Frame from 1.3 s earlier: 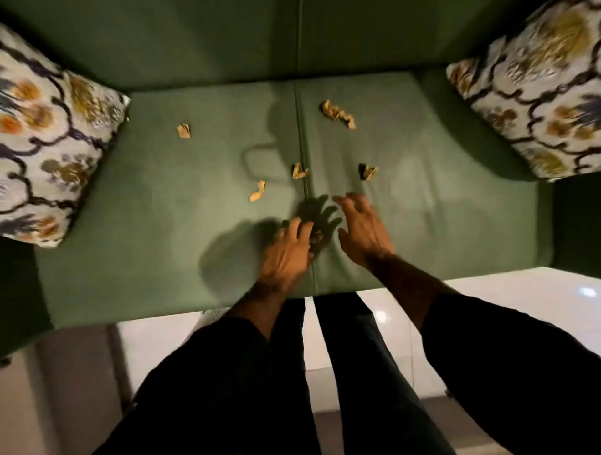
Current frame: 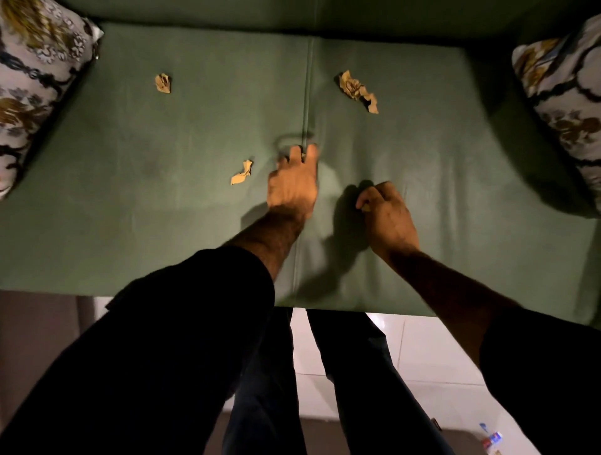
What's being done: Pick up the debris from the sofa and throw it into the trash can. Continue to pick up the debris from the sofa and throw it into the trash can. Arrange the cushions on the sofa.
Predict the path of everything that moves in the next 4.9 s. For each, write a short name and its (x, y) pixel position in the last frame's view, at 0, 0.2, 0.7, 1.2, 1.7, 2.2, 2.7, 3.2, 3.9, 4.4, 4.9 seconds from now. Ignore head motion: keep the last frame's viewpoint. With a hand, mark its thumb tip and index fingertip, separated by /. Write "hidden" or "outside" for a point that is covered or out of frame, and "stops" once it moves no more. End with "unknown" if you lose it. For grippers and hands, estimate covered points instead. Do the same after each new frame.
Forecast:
thin twisted tan scrap: (242, 173) (242, 173) (242, 173) (242, 173) (242, 173) (230, 177) hidden hidden hidden hidden hidden
dark crumpled brown scrap: (365, 205) (344, 243) hidden hidden hidden hidden hidden hidden hidden hidden hidden
long crumpled brown scrap: (358, 91) (358, 91) (358, 91) (358, 91) (358, 91) (358, 91) (332, 114) (260, 207) (139, 376) hidden hidden
floral patterned cushion: (33, 80) (33, 80) (33, 80) (33, 80) (33, 80) (33, 80) (33, 80) (33, 80) (33, 80) (33, 80) outside
left hand: (306, 171)/(305, 153) (295, 219)/(301, 211) (172, 372)/(177, 358) (152, 379)/(140, 357) (181, 295)/(195, 286) (236, 193)/(243, 167) (170, 103)/(174, 94) (154, 165)/(162, 162) (145, 375)/(145, 360) (111, 358)/(106, 336) outside
right hand: (364, 207)/(357, 211) (350, 247)/(339, 244) (215, 362)/(203, 357) (174, 379)/(160, 353) (244, 280)/(232, 263) (344, 125)/(349, 76) (331, 121)/(330, 114) (268, 209)/(259, 199) (155, 372)/(146, 363) (126, 311)/(110, 291) outside

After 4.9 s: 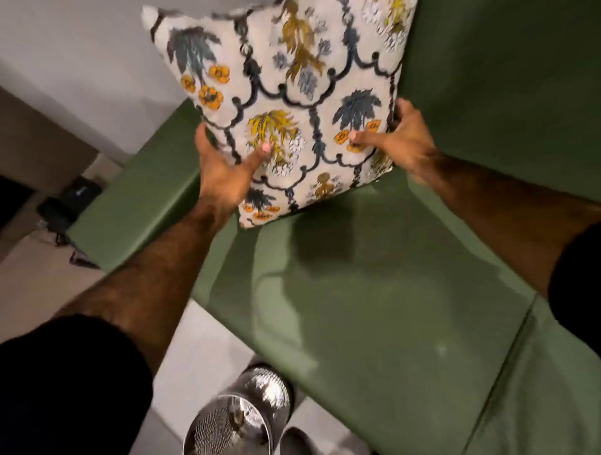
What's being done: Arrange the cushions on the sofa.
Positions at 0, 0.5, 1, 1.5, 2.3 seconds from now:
floral patterned cushion: (291, 103) (373, 121) (485, 163) (457, 147) (457, 147)
left hand: (274, 142)/(212, 120) (338, 145)/(305, 105) (433, 169)/(406, 122) (468, 232)/(467, 208) outside
right hand: (346, 136)/(382, 107) (415, 170)/(466, 142) (515, 223)/(575, 218) outside outside

